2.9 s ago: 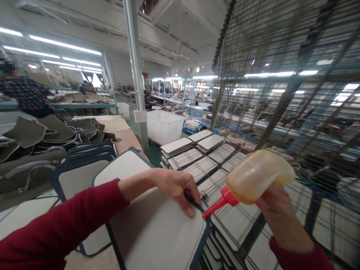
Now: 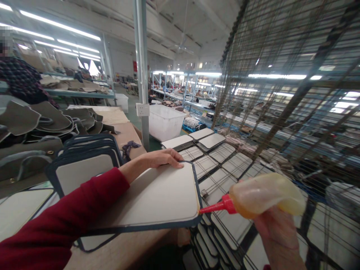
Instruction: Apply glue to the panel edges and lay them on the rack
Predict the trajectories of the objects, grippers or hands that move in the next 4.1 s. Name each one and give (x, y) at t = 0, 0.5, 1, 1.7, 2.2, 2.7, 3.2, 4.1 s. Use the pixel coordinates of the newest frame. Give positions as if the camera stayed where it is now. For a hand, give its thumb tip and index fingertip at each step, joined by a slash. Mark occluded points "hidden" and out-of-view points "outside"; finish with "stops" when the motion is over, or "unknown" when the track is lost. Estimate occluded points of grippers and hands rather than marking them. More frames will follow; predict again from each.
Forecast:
glue bottle with red nozzle: (262, 197) (266, 197) (254, 178) (235, 170) (230, 175) (234, 182) (240, 189) (241, 197)
cream panel with dark blue edging: (143, 199) (149, 200) (158, 199) (163, 205) (160, 209) (162, 209) (164, 204) (163, 197)
left hand: (185, 168)/(184, 172) (180, 158)/(180, 160) (177, 154)/(172, 155) (164, 157)/(160, 159) (163, 159)/(162, 160) (165, 156)/(165, 157) (164, 152)/(168, 154) (160, 148)/(163, 150)
right hand: (267, 199)/(265, 182) (272, 198)/(284, 190) (259, 179)/(267, 171) (239, 169)/(244, 163) (235, 175)/(241, 164) (237, 181)/(241, 170) (241, 187)/(242, 173) (244, 197)/(244, 178)

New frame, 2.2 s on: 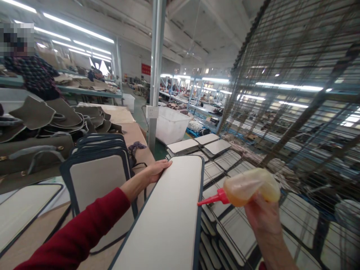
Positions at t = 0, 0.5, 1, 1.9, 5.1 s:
glue bottle with red nozzle: (247, 187) (252, 195) (258, 203) (261, 213) (213, 203)
cream panel with dark blue edging: (169, 216) (170, 216) (172, 210) (171, 203) (190, 168)
left hand: (173, 164)/(172, 165) (175, 161)/(175, 161) (173, 156)/(177, 159) (169, 152)/(172, 154) (160, 167)/(163, 161)
right hand: (253, 188)/(259, 177) (257, 195)/(258, 183) (262, 203)/(260, 187) (267, 214)/(262, 192) (221, 206)/(215, 199)

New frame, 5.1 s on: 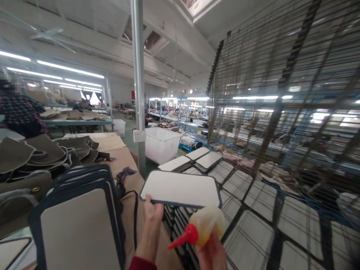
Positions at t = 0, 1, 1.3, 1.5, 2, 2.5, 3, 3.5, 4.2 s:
glue bottle with red nozzle: (205, 226) (208, 222) (239, 233) (276, 213) (278, 202) (284, 209) (283, 213) (285, 219) (286, 221)
cream panel with dark blue edging: (181, 189) (188, 202) (178, 202) (172, 208) (167, 223) (166, 227) (165, 225) (162, 223) (161, 220)
left hand: (149, 194)/(152, 186) (188, 190)/(192, 183) (182, 187)/(189, 177) (178, 191)/(188, 180) (175, 203)/(192, 197) (174, 205)/(192, 201) (172, 202)/(190, 199) (171, 200)/(189, 197) (169, 199)/(187, 195)
right hand: (213, 228)/(207, 221) (215, 217)/(207, 209) (249, 230)/(236, 222) (287, 212)/(280, 202) (287, 204)/(283, 195) (292, 214)/(288, 199) (290, 217)/(284, 194) (289, 220)/(282, 196) (288, 222)/(287, 197)

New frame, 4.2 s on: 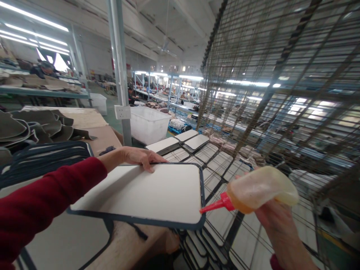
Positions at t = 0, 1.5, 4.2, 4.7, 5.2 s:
glue bottle with red nozzle: (259, 190) hidden (216, 192) (210, 199) (204, 207)
cream panel with dark blue edging: (145, 194) (151, 194) (148, 201) (155, 191) (154, 180)
left hand: (154, 175)/(173, 171) (152, 176)/(167, 165) (150, 173)/(155, 164) (154, 168)/(159, 161) (154, 162)/(154, 154)

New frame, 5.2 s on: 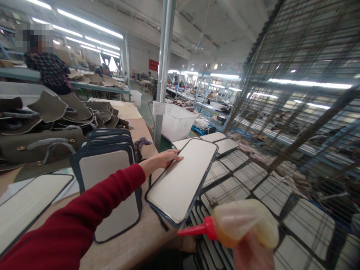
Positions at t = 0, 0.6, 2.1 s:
glue bottle with red nozzle: (242, 224) (299, 184) (225, 213)
cream panel with dark blue edging: (183, 178) (187, 188) (193, 184)
left hand: (186, 160)/(184, 152) (192, 167)/(196, 156) (195, 172)/(201, 156)
right hand: (251, 224)/(247, 209) (303, 185)/(315, 186) (236, 210)/(246, 199)

